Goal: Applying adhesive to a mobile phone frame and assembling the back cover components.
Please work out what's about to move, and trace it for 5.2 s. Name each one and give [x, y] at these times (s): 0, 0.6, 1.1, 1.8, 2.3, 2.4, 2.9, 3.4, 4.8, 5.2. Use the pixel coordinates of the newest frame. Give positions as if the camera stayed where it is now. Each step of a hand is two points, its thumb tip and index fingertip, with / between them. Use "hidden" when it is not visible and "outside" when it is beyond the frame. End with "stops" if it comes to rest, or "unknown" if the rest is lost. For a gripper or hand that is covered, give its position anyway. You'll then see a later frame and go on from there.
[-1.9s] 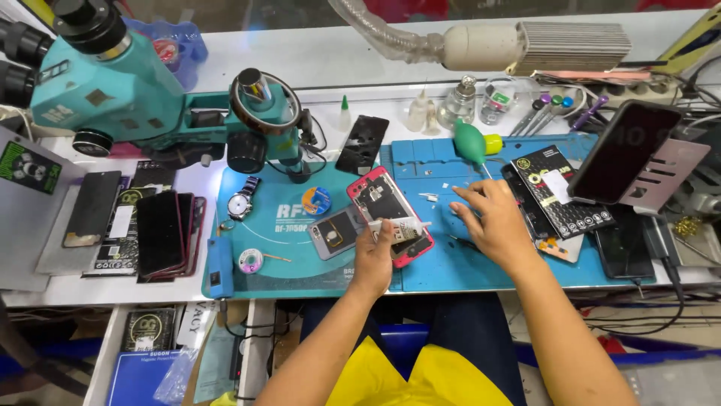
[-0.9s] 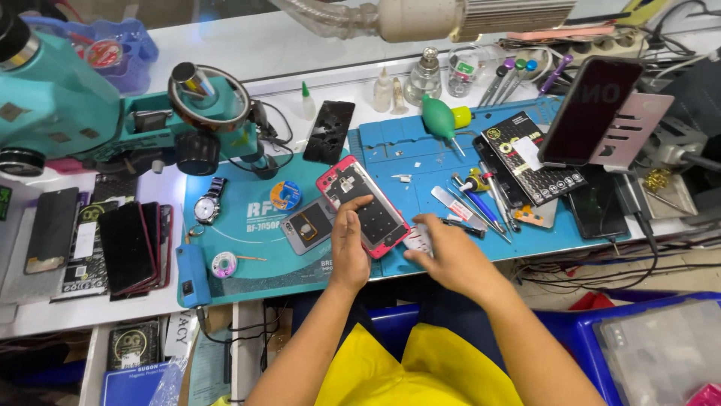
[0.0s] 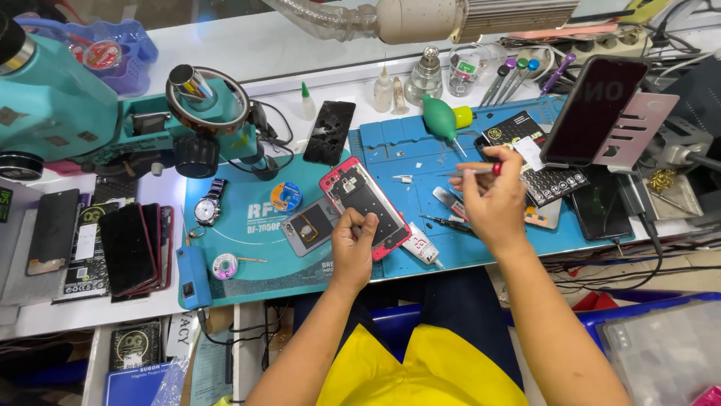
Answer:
red phone frame: [365, 208] [367, 206] [367, 207] [374, 209] [375, 211] [375, 210] [374, 211] [375, 210] [384, 212] [375, 208]
silver screwdriver with red cap: [471, 169] [456, 170] [434, 193] [432, 195] [436, 197] [438, 198] [436, 198] [431, 202] [427, 204] [425, 220]
left hand: [369, 214]/[370, 234] [378, 212]/[384, 208] [380, 211]/[384, 202] [396, 217]/[396, 216] [399, 219]/[399, 215] [399, 219]/[398, 215] [390, 214]/[395, 214] [376, 208]/[389, 214] [392, 211]/[406, 214] [369, 204]/[394, 192]
right hand: [470, 175]/[486, 156] [457, 171]/[467, 159] [430, 192]/[446, 177] [421, 192]/[440, 170] [424, 193]/[450, 182] [424, 192]/[450, 185] [426, 192]/[449, 180] [417, 197]/[442, 187] [412, 202]/[435, 175] [410, 219]/[421, 196]

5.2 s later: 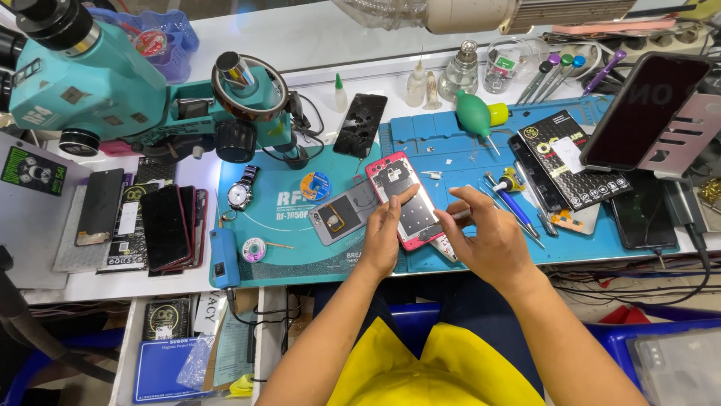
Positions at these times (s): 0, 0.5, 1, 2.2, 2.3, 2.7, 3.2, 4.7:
white adhesive tube: [446, 248] [446, 248] [446, 248] [446, 248] [446, 248] [446, 248] [446, 248] [457, 229]
silver screwdriver with red cap: [457, 215] [454, 218] [452, 220] hidden hidden hidden hidden [523, 214]
left hand: [399, 197]/[424, 186] [397, 196]/[419, 184] [397, 196]/[415, 184] [414, 216]/[409, 184] [414, 216]/[409, 184] [412, 214]/[404, 182] [414, 216]/[405, 183] [406, 213]/[398, 183]
right hand: [440, 214]/[453, 192] [436, 219]/[443, 197] [434, 220]/[438, 200] [443, 219]/[437, 198] [441, 219]/[435, 198] [441, 222]/[443, 201] [439, 224]/[434, 196] [455, 237]/[462, 234]

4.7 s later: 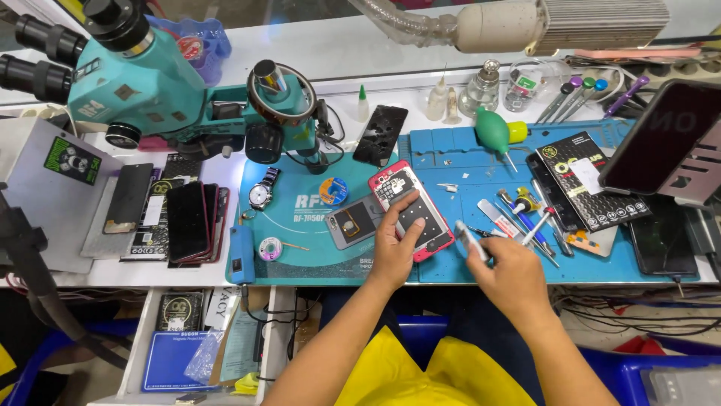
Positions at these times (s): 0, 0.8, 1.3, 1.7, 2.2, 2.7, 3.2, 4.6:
white adhesive tube: [472, 242] [517, 236] [516, 271] [509, 271] [506, 269] [512, 267] [518, 260] [534, 252]
left hand: [423, 223]/[417, 193] [409, 217]/[389, 189] [382, 230]/[403, 183] [378, 239]/[395, 192] [381, 241]/[394, 193] [372, 234]/[379, 188] [373, 234]/[379, 188] [374, 237]/[385, 189]
right hand: [469, 251]/[477, 249] [543, 225]/[495, 222] [516, 262]/[516, 281] [509, 262]/[514, 287] [506, 261]/[512, 287] [522, 252]/[513, 291] [529, 245]/[518, 283] [548, 234]/[535, 270]

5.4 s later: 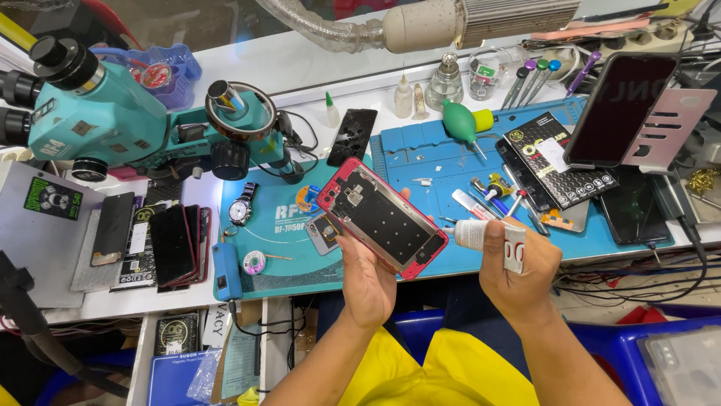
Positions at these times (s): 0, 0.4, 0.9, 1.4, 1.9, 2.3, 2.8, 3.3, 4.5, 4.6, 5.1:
red phone frame: [382, 219] [392, 223] [405, 230] [416, 242] [421, 253] [425, 262] [426, 265] [431, 266] [446, 270] stops
white adhesive tube: [490, 239] [487, 240] [488, 240] [493, 236] [496, 233] [503, 226] [506, 221] [505, 221] [481, 226] [479, 227] [468, 228]
left hand: [336, 234]/[353, 188] [339, 233]/[368, 188] [348, 233]/[387, 191] [356, 239]/[405, 201] [367, 251]/[412, 210] [372, 259]/[416, 216] [376, 264]/[419, 222] [386, 273]/[431, 232] [405, 277]/[439, 233] stops
right hand: [496, 218]/[493, 259] [493, 221]/[491, 265] [493, 221]/[492, 265] [501, 214]/[499, 258] [494, 222]/[500, 246] [504, 215]/[511, 245] [509, 211]/[517, 243] [507, 209]/[517, 244] [481, 217]/[491, 245] [479, 218]/[488, 245] [467, 220]/[473, 242]

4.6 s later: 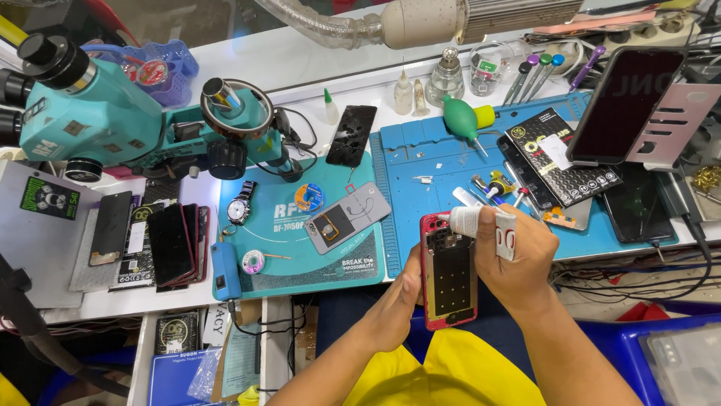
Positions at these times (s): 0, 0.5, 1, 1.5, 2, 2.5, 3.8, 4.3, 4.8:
red phone frame: [449, 270] [447, 267] [438, 256] [427, 244] [418, 233] [410, 225] [393, 207] [375, 206] [382, 206]
white adhesive tube: [482, 226] [471, 227] [456, 237] [446, 244] [441, 249] [436, 252] [432, 264] [489, 249] [398, 233]
left hand: [408, 277]/[441, 232] [408, 275]/[441, 229] [391, 263]/[433, 220] [378, 251]/[419, 210] [370, 243]/[407, 201] [365, 223]/[401, 186] [334, 217]/[372, 177] [334, 211]/[339, 179] [381, 228]/[392, 245]
right hand: [482, 216]/[491, 244] [470, 219]/[475, 240] [454, 228]/[468, 251] [447, 227]/[462, 269] [443, 231]/[458, 273] [437, 236]/[453, 276] [429, 249]/[448, 286] [477, 233]/[473, 219] [395, 238]/[384, 237]

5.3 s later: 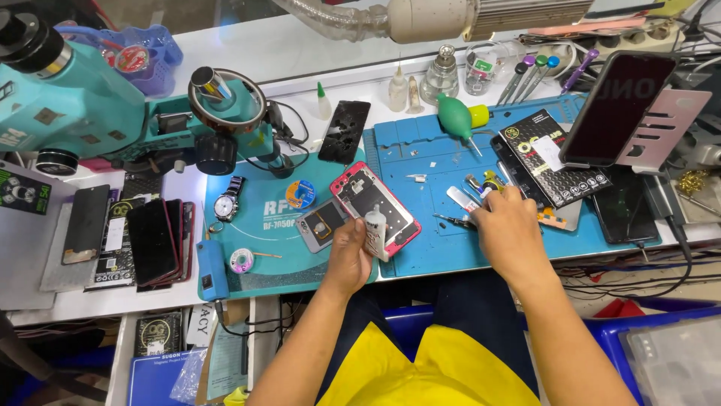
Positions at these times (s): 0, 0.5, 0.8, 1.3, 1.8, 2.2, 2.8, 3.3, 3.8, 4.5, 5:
red phone frame: [375, 209] [381, 211] [380, 212] [379, 213] [378, 212] [379, 212] [381, 213] [381, 214] [383, 215] [380, 215] [358, 242]
white adhesive tube: [375, 233] [382, 242] [387, 246] [386, 245] [385, 245] [386, 245] [387, 245] [392, 247] [393, 249] [390, 254] [432, 149]
small white tube cap: hidden [449, 205] [419, 226] [415, 230] [414, 230] [414, 230] [417, 230] [408, 238] [415, 239] hidden hidden
left hand: [361, 218]/[381, 223] [370, 230]/[377, 241] [375, 234]/[374, 249] [376, 238]/[374, 252] [374, 234]/[371, 249] [376, 233]/[375, 248] [377, 232]/[373, 251] [389, 237]/[380, 253] [395, 239]/[387, 253] [394, 246]/[386, 256] [323, 270]/[319, 215]
right hand: [483, 220]/[477, 220] [457, 210]/[456, 208] [430, 223]/[420, 218] [424, 227]/[415, 224] [423, 227]/[414, 225] [422, 227]/[413, 225] [429, 225]/[416, 228] [423, 236]/[412, 244] [410, 241]/[410, 229] [403, 240]/[423, 254] [451, 144]/[457, 145]

